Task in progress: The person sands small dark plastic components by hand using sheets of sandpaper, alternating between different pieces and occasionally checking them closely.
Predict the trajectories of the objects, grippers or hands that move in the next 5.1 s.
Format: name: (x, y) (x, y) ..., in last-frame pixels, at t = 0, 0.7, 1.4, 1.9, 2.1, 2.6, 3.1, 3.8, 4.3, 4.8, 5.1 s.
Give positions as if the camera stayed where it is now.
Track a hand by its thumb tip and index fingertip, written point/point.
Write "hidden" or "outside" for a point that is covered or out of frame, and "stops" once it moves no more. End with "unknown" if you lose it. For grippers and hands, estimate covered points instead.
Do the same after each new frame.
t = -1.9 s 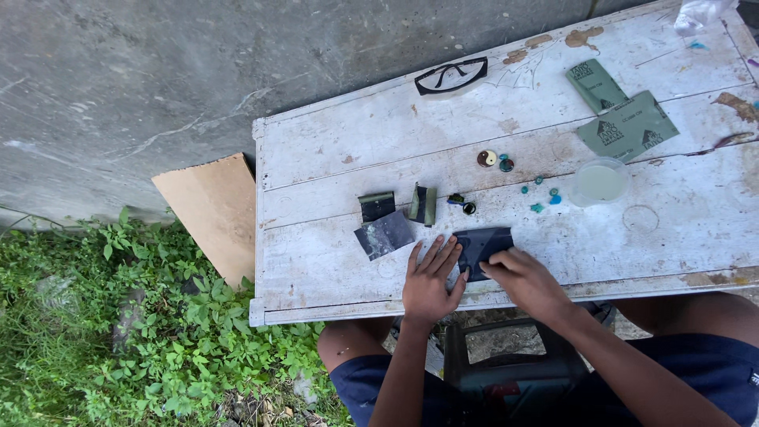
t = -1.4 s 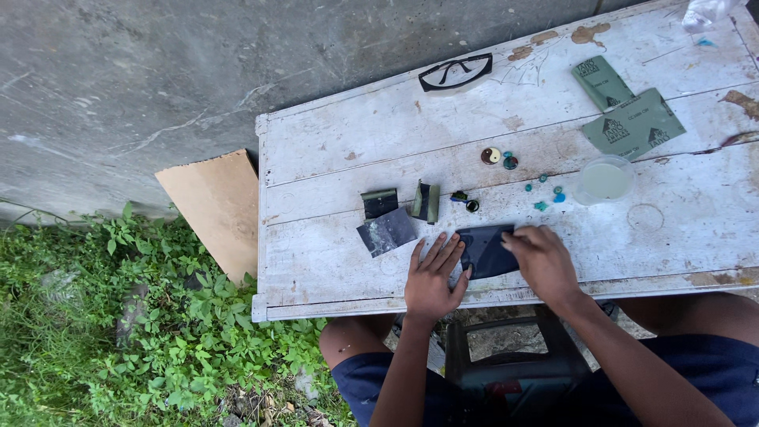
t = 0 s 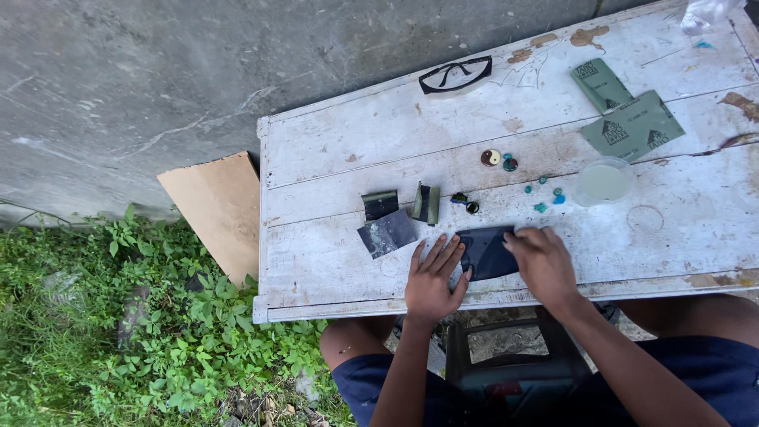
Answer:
small dark ring-shaped plastic piece: (508, 241) (501, 243) (496, 251) (505, 240) (490, 260) (496, 249) (491, 254) (488, 260) (503, 239) (487, 259) (491, 254)
right hand: (510, 247)/(506, 240) (499, 250)/(494, 246) (498, 264)/(494, 257) (503, 257)/(497, 250) (494, 272)/(487, 268) (498, 264)/(491, 259) (496, 266)/(490, 261) (494, 278)/(480, 271) (507, 254)/(502, 248) (491, 273)/(485, 266) (494, 269)/(489, 261)

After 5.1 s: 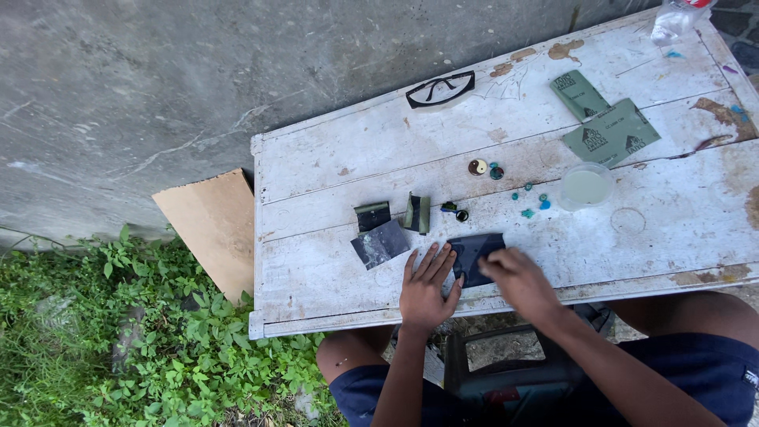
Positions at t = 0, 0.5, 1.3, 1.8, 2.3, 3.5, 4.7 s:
small dark ring-shaped plastic piece: (483, 261) (493, 250) (491, 241) (476, 266) (497, 245) (477, 270) (495, 245)
right hand: (486, 275)/(481, 268) (496, 264)/(491, 257) (491, 247)/(489, 242) (480, 269)/(474, 264) (499, 257)/(495, 257) (482, 281)/(476, 277) (499, 250)/(489, 245)

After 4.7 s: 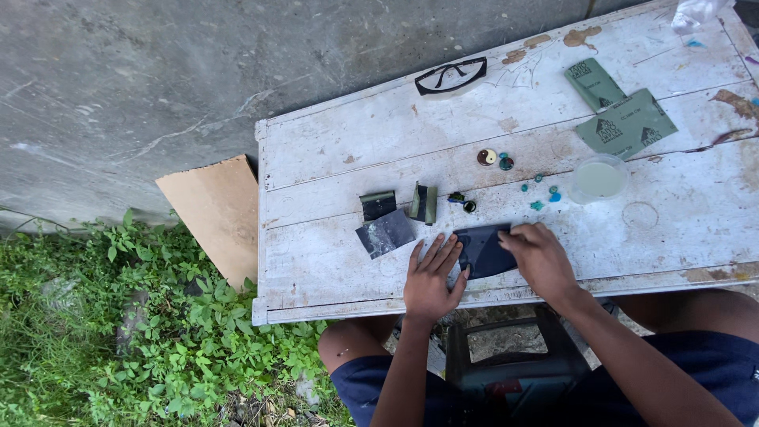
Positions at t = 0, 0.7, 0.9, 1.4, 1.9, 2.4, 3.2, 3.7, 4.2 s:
small dark ring-shaped plastic piece: (503, 237) (504, 237) (483, 262) (506, 233) (487, 254) (494, 246) (500, 240) (486, 256) (498, 243)
right hand: (507, 243)/(497, 237) (507, 243)/(502, 239) (493, 280)/(481, 278) (507, 235)/(503, 231) (493, 263)/(481, 258) (495, 261)/(488, 254) (502, 253)/(496, 244) (495, 270)/(484, 267) (500, 258)/(496, 252)

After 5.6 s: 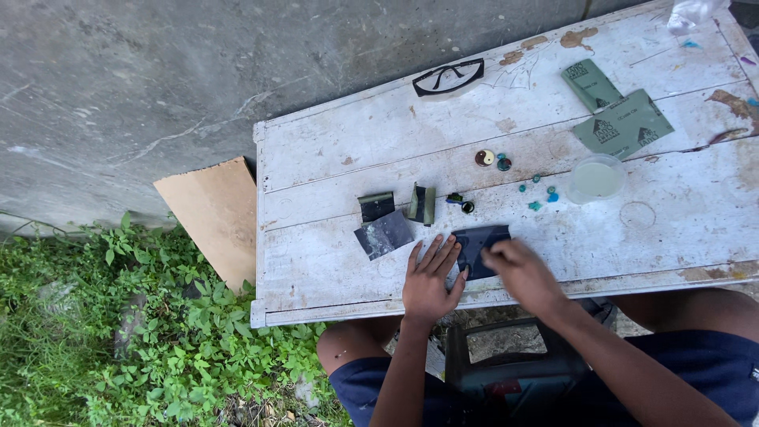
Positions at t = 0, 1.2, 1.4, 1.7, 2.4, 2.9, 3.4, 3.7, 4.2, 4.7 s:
small dark ring-shaped plastic piece: (486, 253) (500, 240) (484, 260) (484, 257) (498, 245) (484, 259) (501, 236) (500, 237) (482, 257) (496, 241)
right hand: (487, 271)/(484, 260) (501, 244)/(495, 238) (490, 274)/(481, 269) (491, 266)/(485, 265) (499, 248)/(501, 252) (489, 269)/(475, 260) (504, 241)/(497, 235) (502, 239)/(500, 230) (493, 248)/(487, 244) (495, 248)/(488, 245)

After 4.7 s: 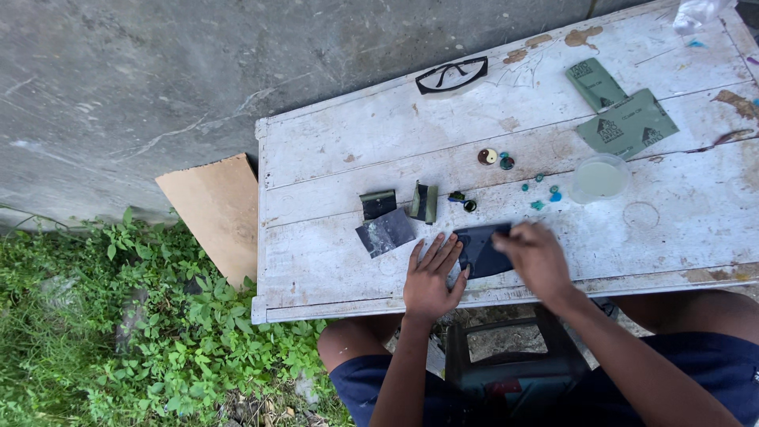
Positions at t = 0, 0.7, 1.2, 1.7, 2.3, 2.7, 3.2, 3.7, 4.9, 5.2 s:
small dark ring-shaped plastic piece: (498, 240) (505, 236) (492, 264) (494, 256) (597, 171) hidden hidden hidden (496, 254) (518, 264)
left hand: (466, 268)/(463, 242) (466, 268)/(462, 243) (466, 270)/(461, 243) (467, 269)/(462, 243) (467, 270)/(463, 243) (467, 270)/(462, 242) (469, 271)/(463, 243) (471, 268)/(466, 240) (456, 257)/(453, 240) (512, 273)/(519, 239)
right hand: (497, 247)/(489, 244) (510, 237)/(506, 233) (497, 263)/(492, 262) (495, 261)/(488, 253) (596, 178)/(603, 170) (591, 183)/(595, 174) (591, 187)/(590, 181) (667, 169)/(637, 180) (501, 267)/(494, 250) (514, 279)/(540, 267)

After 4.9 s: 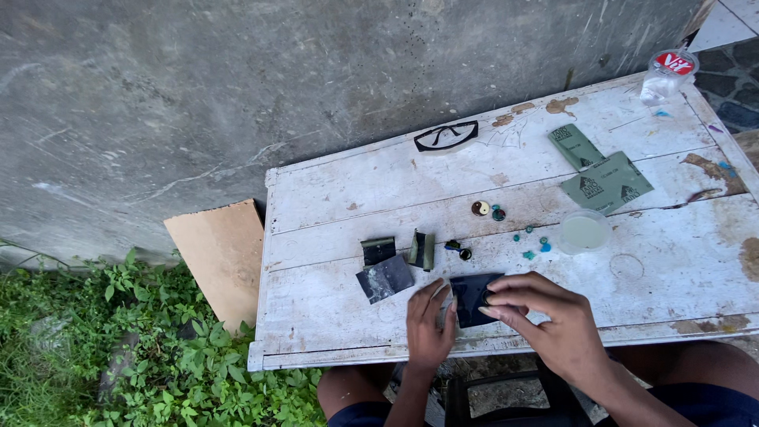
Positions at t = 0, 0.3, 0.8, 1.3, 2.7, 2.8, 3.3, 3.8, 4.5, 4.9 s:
small dark ring-shaped plastic piece: (487, 301) (507, 311) (521, 342) (522, 336) (520, 346) (520, 345) (510, 332) (506, 328) (510, 332) (513, 336)
left hand: (453, 304)/(450, 287) (502, 319)/(508, 287) (519, 347)/(525, 339) (526, 353)/(520, 341) (518, 348)/(518, 347) (518, 347)/(520, 347) (502, 338)/(511, 337) (495, 328)/(506, 332) (497, 333)/(511, 337) (500, 337)/(516, 343)
right hand: (493, 314)/(486, 298) (503, 324)/(525, 314) (537, 348)/(521, 328) (538, 334)/(524, 328) (560, 410)/(520, 324) (558, 409)/(523, 322) (534, 425)/(526, 332) outside/(522, 348) (537, 415)/(530, 337) (538, 419)/(529, 330)

